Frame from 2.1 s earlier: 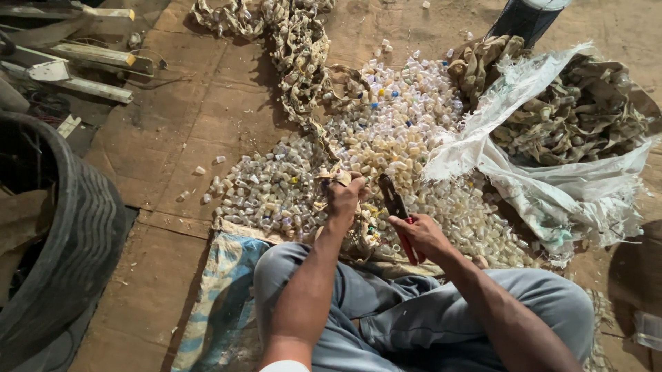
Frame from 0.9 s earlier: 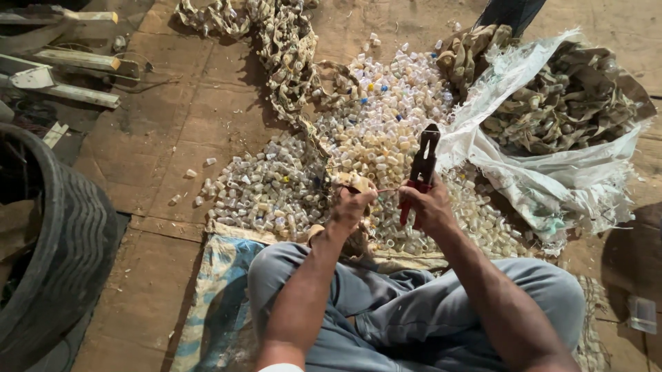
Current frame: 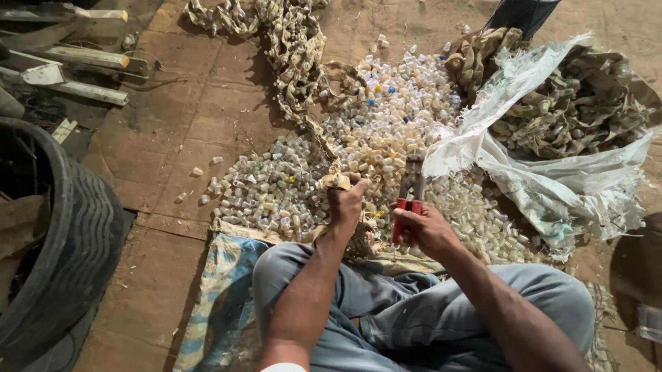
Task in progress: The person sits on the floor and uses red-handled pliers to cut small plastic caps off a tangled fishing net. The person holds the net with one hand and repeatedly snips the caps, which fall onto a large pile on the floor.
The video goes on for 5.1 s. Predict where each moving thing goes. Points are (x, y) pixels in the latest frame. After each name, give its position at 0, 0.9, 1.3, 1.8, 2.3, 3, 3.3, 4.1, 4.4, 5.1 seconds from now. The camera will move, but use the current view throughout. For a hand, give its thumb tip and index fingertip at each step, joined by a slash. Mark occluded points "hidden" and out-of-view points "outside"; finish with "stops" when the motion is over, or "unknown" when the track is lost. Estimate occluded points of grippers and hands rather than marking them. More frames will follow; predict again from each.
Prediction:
red-handled pliers: (411, 196) (383, 211) (381, 208) (383, 206) (390, 212) (420, 185) (414, 180) (423, 174) (420, 178) (394, 204)
left hand: (366, 184)/(363, 191) (356, 177)/(347, 171) (358, 177)/(348, 167) (359, 178)/(348, 165) (354, 176)/(349, 172) (365, 208)/(359, 210) (372, 212)/(366, 212) (388, 198)/(383, 206) (385, 200)/(386, 208) (358, 180)/(357, 184)
right hand: (399, 209)/(396, 209) (389, 236)/(386, 234) (394, 237)/(386, 233) (386, 230)/(384, 227) (386, 224)/(393, 232) (407, 211)/(403, 196) (409, 201)/(402, 192) (402, 196)/(413, 181) (401, 196)/(410, 182) (404, 224)/(398, 198)

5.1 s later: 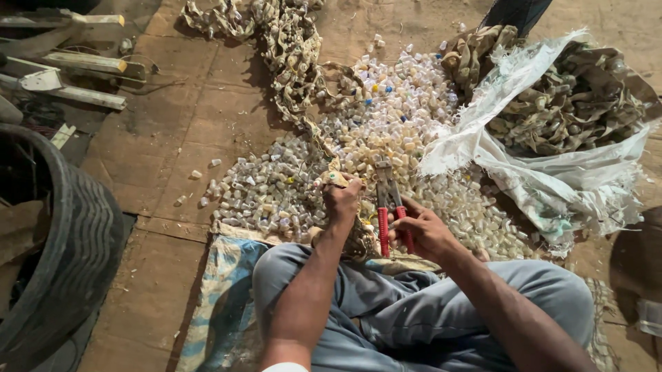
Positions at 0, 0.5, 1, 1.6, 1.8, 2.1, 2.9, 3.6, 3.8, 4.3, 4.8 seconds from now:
red-handled pliers: (390, 203) (438, 170) (379, 208) (380, 208) (380, 208) (380, 209) (382, 210) (403, 200) (406, 193) (411, 179) (458, 175)
tangled beige net strip with plastic caps: (311, 129) (310, 128) (307, 130) (309, 130) (308, 130) (308, 129) (308, 129) (307, 130) (307, 129) (319, 142) (352, 153)
left hand: (355, 179)/(353, 183) (355, 181)/(355, 189) (343, 180)/(347, 188) (341, 188)/(346, 176) (343, 185)/(350, 178) (350, 179)/(348, 179) (351, 178)/(350, 180) (339, 170)/(338, 163) (340, 170)/(342, 161) (375, 214)/(371, 208) (311, 226)/(316, 205)
right hand: (400, 222)/(394, 197) (420, 192)/(412, 184) (397, 240)/(386, 223) (398, 240)/(384, 221) (399, 240)/(385, 222) (398, 235)/(387, 221) (380, 226)/(387, 237) (399, 210)/(396, 214) (403, 209)/(398, 209) (397, 200)/(407, 185) (451, 170)/(451, 170)

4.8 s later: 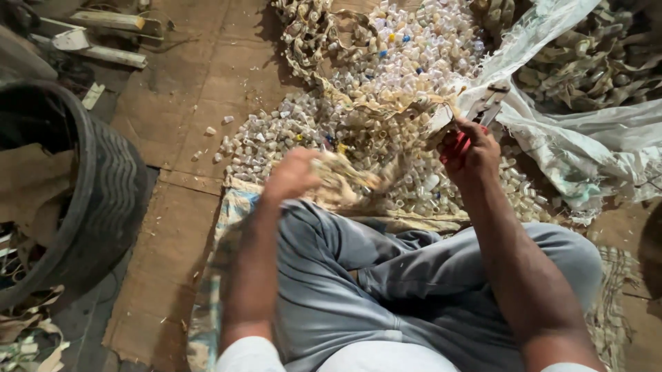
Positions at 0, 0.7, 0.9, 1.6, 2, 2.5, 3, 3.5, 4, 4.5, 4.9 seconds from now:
red-handled pliers: (471, 126) (368, 179) (372, 182) (428, 141) (401, 140) (383, 176) (384, 168) (384, 168) (381, 169) (381, 180) (381, 175)
tangled beige net strip with plastic caps: (357, 103) (343, 94) (329, 96) (317, 81) (313, 81) (320, 82) stops
left hand: (316, 180)/(322, 159) (226, 220)/(221, 206) (337, 159)/(330, 179) (360, 156)/(356, 147) (357, 148)/(363, 148) (343, 153)/(342, 156) (345, 134)/(347, 139) (347, 142)/(348, 142) (350, 143)/(349, 146) (346, 150)/(352, 151) (351, 144)/(350, 147)
right hand: (464, 120)/(464, 120) (357, 170)/(358, 170) (359, 183)/(368, 175) (411, 164)/(410, 177) (400, 169)/(392, 158) (398, 206)/(385, 175) (400, 190)/(392, 162) (402, 185)/(397, 161) (401, 183)/(394, 158) (400, 203)/(386, 175) (404, 199)/(391, 170)

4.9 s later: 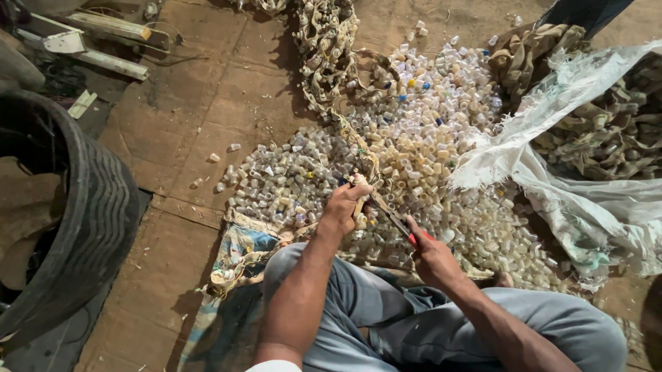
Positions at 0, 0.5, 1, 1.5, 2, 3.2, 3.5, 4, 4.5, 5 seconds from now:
red-handled pliers: (397, 222) (397, 221) (399, 223) (411, 220) (409, 214) (404, 215) (402, 213) (402, 213) (411, 218) (431, 197)
left hand: (369, 188)/(366, 189) (368, 187)/(370, 189) (365, 182)/(367, 187) (369, 185)/(369, 187) (367, 188)/(366, 199) (372, 179)/(372, 193) (375, 181)/(373, 195) (377, 184)/(376, 198) (370, 178)/(368, 188) (397, 212)/(387, 206)
right hand: (419, 250)/(407, 218) (416, 243)/(411, 213) (402, 240)/(412, 248) (406, 237)/(409, 249) (409, 242)/(401, 231) (417, 251)/(402, 216) (415, 253)/(403, 217) (408, 241)/(401, 224) (408, 231)/(411, 242) (425, 217)/(421, 207)

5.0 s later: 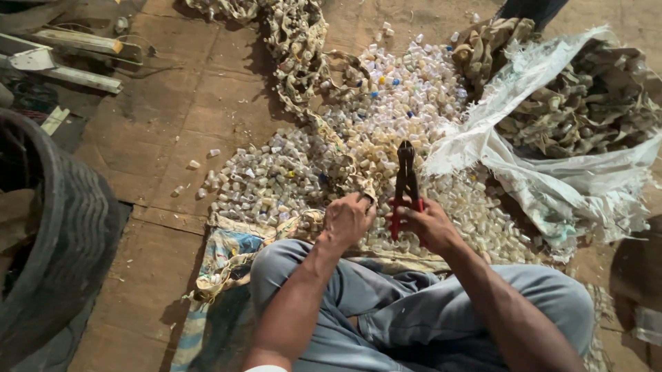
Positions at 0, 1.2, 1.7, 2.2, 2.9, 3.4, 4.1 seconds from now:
red-handled pliers: (405, 189) (402, 194) (396, 190) (384, 199) (379, 199) (381, 199) (395, 214)
left hand: (375, 206)/(365, 201) (340, 183)/(346, 190) (341, 182)/(337, 176) (349, 185)/(345, 193) (354, 188)/(350, 190) (352, 186)/(348, 192) (341, 180)/(331, 165)
right hand: (401, 208)/(397, 200) (401, 224)/(387, 197) (402, 228)/(390, 198) (407, 223)/(393, 190) (406, 225)/(390, 191) (388, 222)/(389, 196) (392, 220)/(399, 231)

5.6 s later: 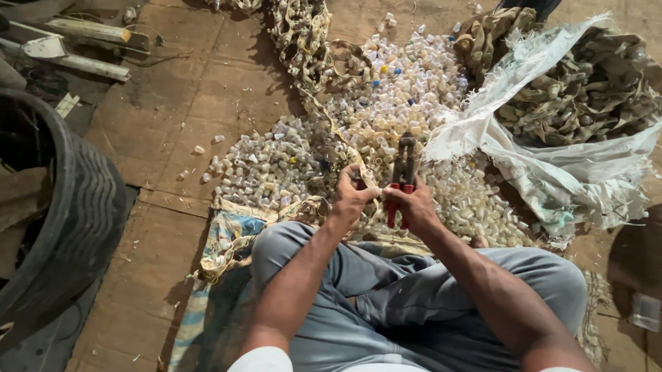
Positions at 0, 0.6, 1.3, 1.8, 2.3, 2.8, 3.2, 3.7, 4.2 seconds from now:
red-handled pliers: (401, 180) (412, 195) (394, 195) (380, 203) (381, 204) (381, 201) (392, 197) (403, 190) (411, 168)
left hand: (379, 191)/(361, 168) (365, 181)/(341, 162) (353, 172)/(320, 155) (348, 169)/(315, 154) (349, 175)/(319, 151) (349, 174)/(318, 151) (348, 175)/(332, 151) (354, 172)/(350, 156) (373, 192)/(377, 172)
right hand: (387, 191)/(394, 180) (405, 192)/(401, 193) (390, 225)/(386, 217) (392, 236)/(380, 210) (399, 237)/(385, 206) (382, 219)/(386, 227) (390, 218)/(388, 217) (391, 225)/(380, 206) (391, 189)/(398, 185)

